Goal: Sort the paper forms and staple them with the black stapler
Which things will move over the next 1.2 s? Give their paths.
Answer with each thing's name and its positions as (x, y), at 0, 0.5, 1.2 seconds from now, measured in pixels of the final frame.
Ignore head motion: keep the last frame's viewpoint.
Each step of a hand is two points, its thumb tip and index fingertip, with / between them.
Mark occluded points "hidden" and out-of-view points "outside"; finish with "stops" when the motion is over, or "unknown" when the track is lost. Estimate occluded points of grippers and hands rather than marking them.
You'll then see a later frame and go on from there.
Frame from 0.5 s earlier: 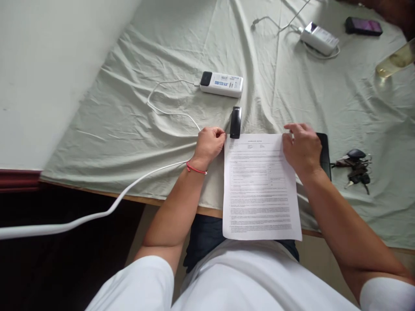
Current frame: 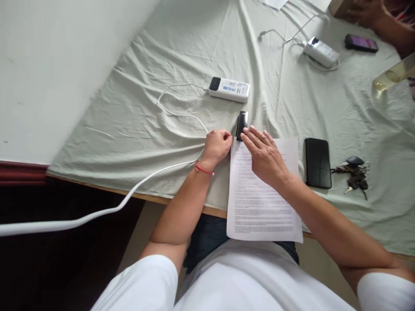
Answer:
stack of printed paper forms: (265, 187) (263, 187) (259, 196)
right hand: (256, 151)/(235, 133) (256, 151)/(236, 138) (294, 165)/(300, 150)

